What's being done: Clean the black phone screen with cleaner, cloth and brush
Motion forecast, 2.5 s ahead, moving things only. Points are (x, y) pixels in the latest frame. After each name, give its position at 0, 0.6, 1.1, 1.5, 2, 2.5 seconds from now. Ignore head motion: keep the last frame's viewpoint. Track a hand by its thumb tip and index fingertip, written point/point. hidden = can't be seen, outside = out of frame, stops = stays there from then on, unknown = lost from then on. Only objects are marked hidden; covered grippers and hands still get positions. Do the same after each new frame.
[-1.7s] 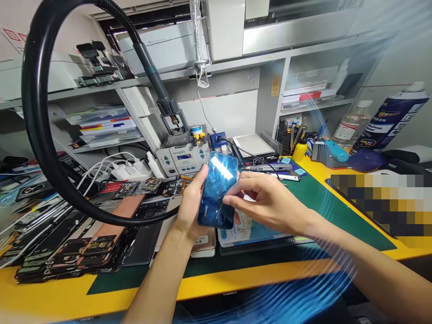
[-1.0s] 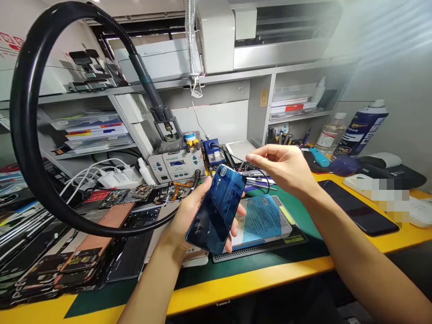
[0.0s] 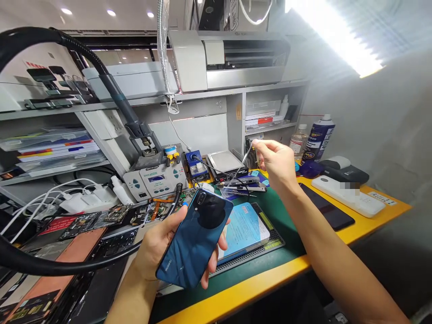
blue-backed phone with black screen: (196, 238) (189, 231) (188, 231) (188, 238) (165, 225) (163, 225)
thin clear plastic film strip: (242, 162) (230, 165) (223, 174) hidden hidden hidden
left hand: (186, 207)/(221, 223) (179, 199)/(214, 209) (178, 200)/(213, 209) (192, 218)/(209, 214) (161, 194)/(198, 198) (153, 196)/(189, 188)
right hand: (252, 141)/(253, 145) (236, 151)/(240, 161) (228, 160)/(226, 171) (231, 161)/(229, 161) (235, 155)/(236, 156) (231, 167)/(232, 168)

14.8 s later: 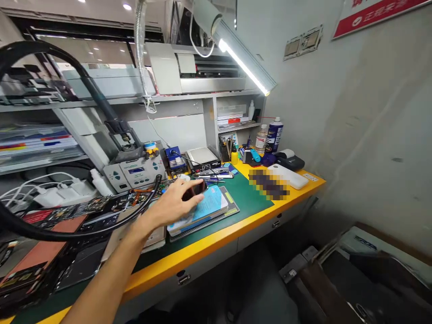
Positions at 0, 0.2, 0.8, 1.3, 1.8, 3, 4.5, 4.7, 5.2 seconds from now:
blue-backed phone with black screen: (194, 191) (206, 199) (195, 207) stops
thin clear plastic film strip: hidden hidden (297, 246) (257, 257) (239, 262) (236, 263) (236, 275) (236, 275) (229, 276)
left hand: (205, 195)/(203, 181) (214, 207)/(212, 192) (234, 231)/(235, 210) (249, 244)/(265, 243) (242, 254)/(250, 252) (238, 256)/(248, 276) (236, 260)/(239, 259) (237, 260)/(242, 258) (229, 261)/(237, 250)

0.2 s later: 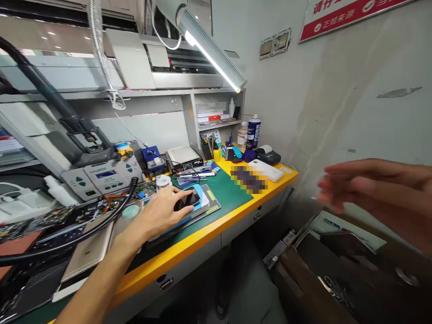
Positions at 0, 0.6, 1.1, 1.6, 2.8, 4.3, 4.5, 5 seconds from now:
blue-backed phone with black screen: (185, 200) (174, 208) stops
thin clear plastic film strip: hidden (256, 237) (230, 251) (218, 258) (217, 259) (217, 272) (218, 271) (210, 274)
left hand: (194, 206)/(193, 192) (211, 229)/(213, 208) (230, 239)/(245, 236) (223, 250)/(230, 247) (220, 252)/(229, 271) (218, 257)/(221, 255) (219, 256)/(225, 254) (210, 259)/(218, 246)

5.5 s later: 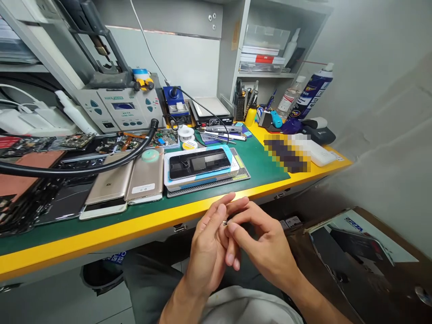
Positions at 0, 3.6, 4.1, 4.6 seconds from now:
left hand: (224, 204)/(237, 195) (60, 264)/(60, 267) (94, 274)/(93, 276) (146, 222)/(153, 219)

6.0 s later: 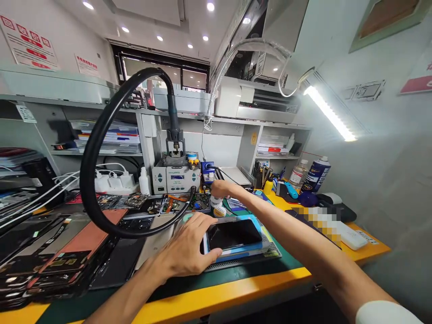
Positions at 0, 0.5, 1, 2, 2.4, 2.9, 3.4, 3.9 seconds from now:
small white cleaning cloth: hidden (216, 190) (233, 228) (232, 227) (210, 230) (244, 221) (229, 229) (244, 217)
left hand: (218, 252)/(222, 225) (217, 250)/(218, 221) (216, 250)/(220, 220) (212, 250)/(217, 218) stops
right hand: (203, 190)/(205, 186) (231, 194)/(219, 189) (258, 225)/(245, 219) (242, 266)/(231, 234) (217, 266)/(207, 236) (252, 254)/(243, 229) (236, 271)/(228, 239) (250, 245)/(243, 225)

